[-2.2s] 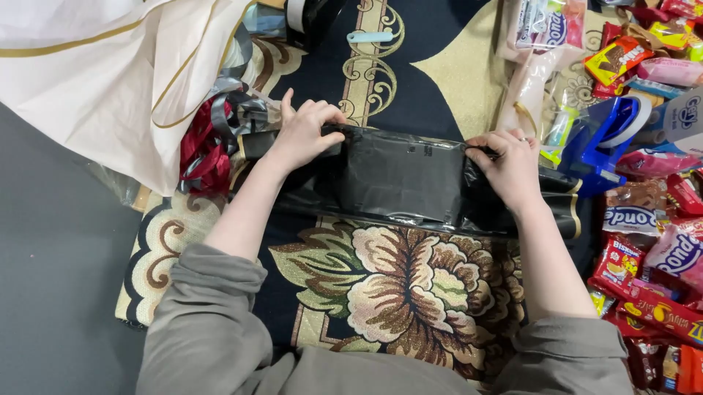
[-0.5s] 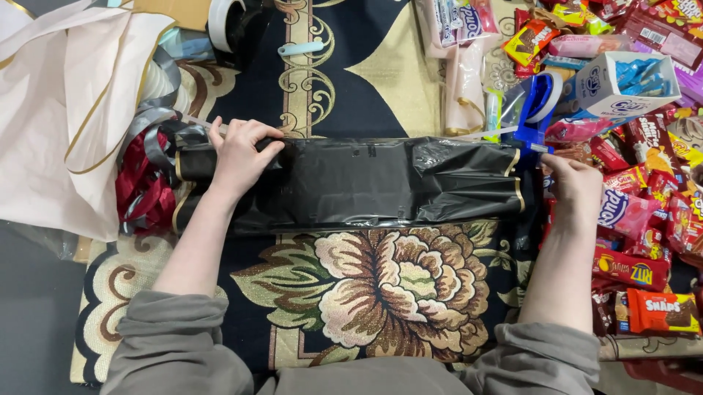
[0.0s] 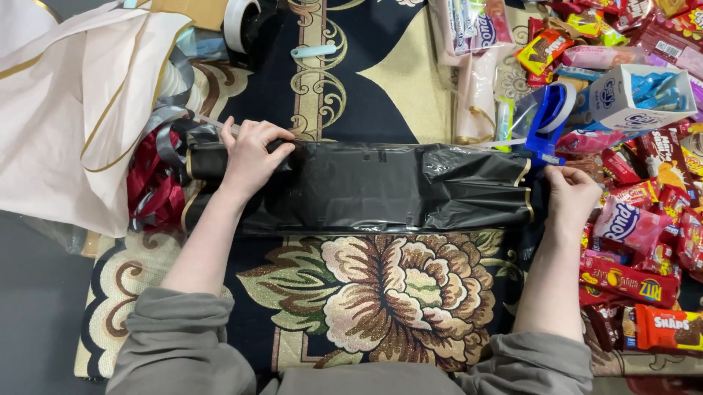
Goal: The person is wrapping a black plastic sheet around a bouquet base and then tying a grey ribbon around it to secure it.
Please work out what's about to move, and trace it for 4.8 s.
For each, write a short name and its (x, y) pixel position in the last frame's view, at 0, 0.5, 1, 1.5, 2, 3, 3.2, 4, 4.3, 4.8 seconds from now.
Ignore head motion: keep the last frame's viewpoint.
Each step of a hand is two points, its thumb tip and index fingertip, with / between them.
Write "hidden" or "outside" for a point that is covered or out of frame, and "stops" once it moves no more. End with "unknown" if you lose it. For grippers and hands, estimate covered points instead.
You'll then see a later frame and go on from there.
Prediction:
black gold-edged plastic sheet around bouquet base: (360, 188) (361, 187) (347, 191) (344, 198) (345, 198) (343, 197) (344, 197) (359, 186) stops
piece of clear tape: (551, 160) (555, 172) (322, 142) (300, 145) (300, 145) (300, 143) (301, 142) hidden hidden hidden
left hand: (293, 146)/(291, 144) (291, 145)/(292, 143) (290, 148)/(289, 145) (288, 147)/(291, 147) (287, 147)/(291, 146) (294, 150)/(289, 146) (295, 149)/(289, 146) (298, 152)/(299, 135) (296, 153)/(299, 139) (342, 204)/(343, 199)
right hand: (548, 166)/(549, 169) (558, 173)/(563, 177) (344, 148)/(325, 135) (319, 152)/(297, 143) (320, 153)/(300, 142) (320, 152)/(300, 144) (321, 148)/(303, 144) (430, 149)/(421, 137) (439, 159)/(439, 139) (414, 240)/(412, 233)

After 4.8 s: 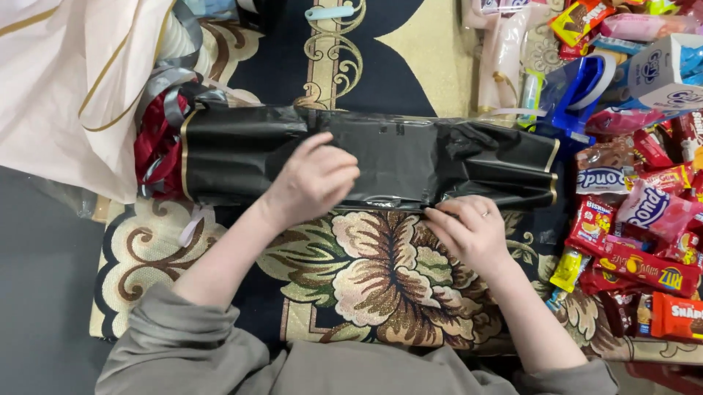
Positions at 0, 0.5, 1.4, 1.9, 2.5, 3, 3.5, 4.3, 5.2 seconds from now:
black gold-edged plastic sheet around bouquet base: (376, 159) (375, 158) (376, 159) (371, 161) (368, 159) (362, 157) (362, 159) (382, 184) (390, 184)
left hand: (356, 180)/(357, 174) (392, 221)/(399, 207) (425, 204)/(429, 205) (415, 200)/(427, 204) (419, 208)/(423, 206) (391, 213)/(399, 215) (390, 214)/(398, 217) (322, 163)/(309, 151) (362, 158)/(329, 125)
right hand: (428, 220)/(427, 213) (439, 211)/(442, 201) (451, 211)/(457, 203) (510, 223)/(511, 208) (557, 153)/(561, 138) (554, 172)/(551, 150) (532, 192)/(520, 178) (425, 125)/(422, 121) (401, 137)/(410, 128)

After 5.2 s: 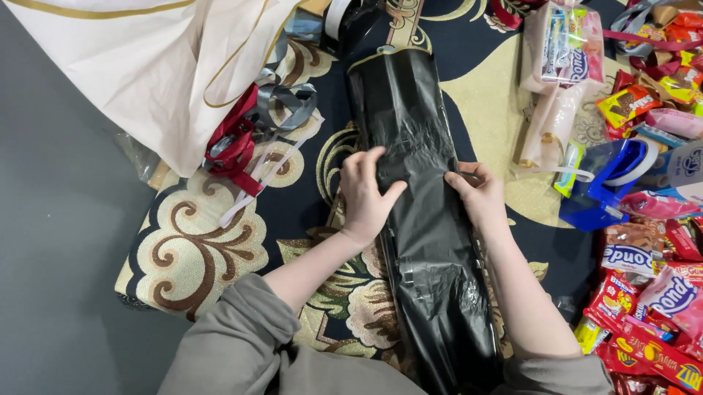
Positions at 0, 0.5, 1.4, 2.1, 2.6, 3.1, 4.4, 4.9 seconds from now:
black gold-edged plastic sheet around bouquet base: (424, 214) (436, 218) (433, 223) (435, 226) (438, 224) (415, 203) (414, 194) (413, 194)
left hand: (403, 184)/(382, 148) (437, 199)/(446, 163) (449, 207)/(473, 161) (455, 211)/(471, 167) (449, 184)/(457, 152) (372, 202)/(365, 193) (376, 204)/(373, 216) (372, 200)/(370, 208)
right hand: (443, 173)/(452, 167) (458, 172)/(465, 169) (469, 182)/(468, 171) (478, 268)/(488, 245) (488, 259)/(492, 250) (451, 224)/(460, 215) (397, 207)/(395, 207) (397, 208)/(396, 206)

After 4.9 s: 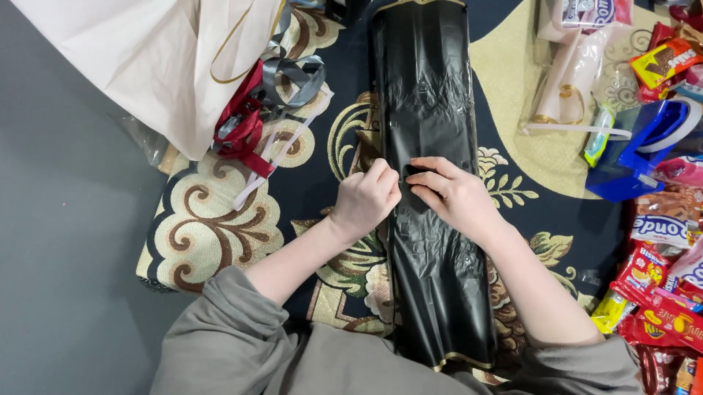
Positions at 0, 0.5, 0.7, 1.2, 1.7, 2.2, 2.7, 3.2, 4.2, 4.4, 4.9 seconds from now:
left hand: (389, 178)/(387, 187) (390, 180)/(391, 188) (391, 181)/(394, 188) (399, 207)/(401, 194) (405, 213)/(405, 193) (410, 216)/(408, 187) (408, 214)/(409, 198) (405, 194)/(394, 195) (406, 188)/(393, 186) stops
right hand: (415, 185)/(415, 184) (404, 176)/(406, 178) (407, 175)/(408, 180) (410, 174)/(412, 179) (412, 174)/(413, 182) (438, 183)/(423, 186) (434, 188)/(411, 187) (436, 192)/(415, 190) (477, 180)/(482, 164) (626, 162)/(629, 157) (653, 164)/(660, 184)

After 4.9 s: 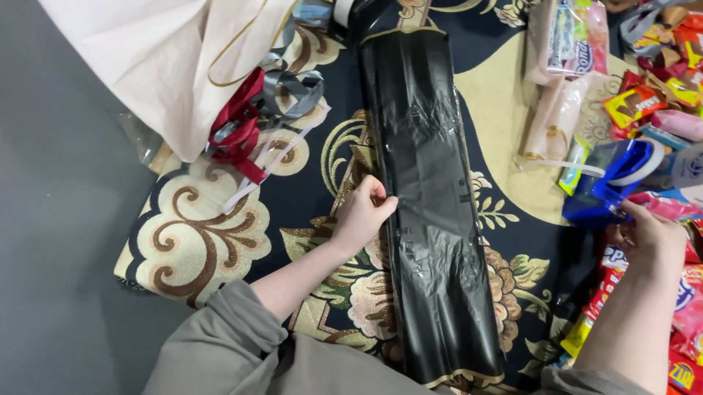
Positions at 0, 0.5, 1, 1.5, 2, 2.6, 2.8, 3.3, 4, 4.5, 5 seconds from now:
piece of clear tape: (618, 211) (621, 215) (595, 237) (564, 211) (389, 122) (381, 121) (381, 120) (380, 122) (380, 122) (379, 124) (383, 130)
left hand: (394, 200)/(380, 201) (394, 199)/(382, 201) (390, 200)/(381, 194) (379, 121)/(371, 128) (376, 125)/(374, 128) (378, 124)/(374, 129) (378, 124)/(374, 129) (377, 123)/(374, 129) (378, 123)/(374, 129) (374, 127)/(374, 133) (380, 138)/(378, 132)
right hand: (620, 197)/(627, 215) (643, 211)/(636, 211) (604, 229)/(607, 235) (576, 197)/(580, 198) (398, 126)/(396, 124) (386, 126)/(379, 125) (384, 128)/(380, 126) (381, 130)/(383, 127) (382, 132)/(384, 132) (383, 134)/(385, 130) (388, 132)/(393, 125)

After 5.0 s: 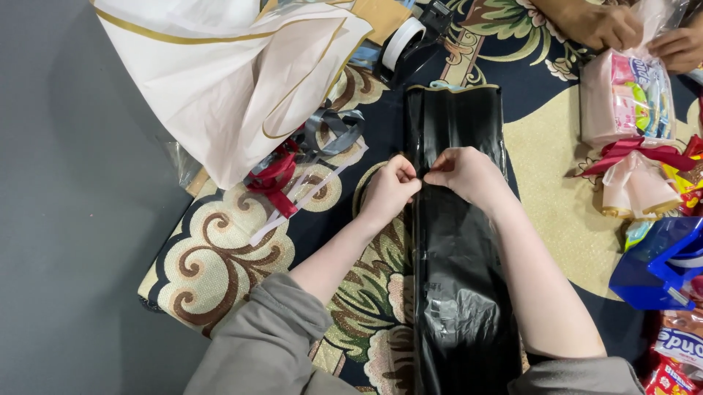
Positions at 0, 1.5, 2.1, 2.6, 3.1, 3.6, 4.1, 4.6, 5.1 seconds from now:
black gold-edged plastic sheet around bouquet base: (459, 244) (461, 245) (461, 250) (460, 252) (465, 244) (464, 251) (461, 230) (453, 232) (452, 227)
left hand: (417, 186)/(416, 179) (422, 186)/(420, 178) (410, 185)/(407, 182) (412, 204)/(410, 196) (425, 202)/(417, 203) (423, 240)/(414, 236) (423, 225)/(420, 206) (414, 244)/(410, 199) (399, 265)/(409, 206)
right hand: (427, 182)/(433, 174) (448, 191)/(444, 189) (457, 204)/(435, 207) (439, 209)/(426, 198) (507, 227)/(516, 215) (510, 258)/(517, 248) (493, 259)/(501, 247) (480, 266)/(503, 243) (464, 289)/(483, 252)

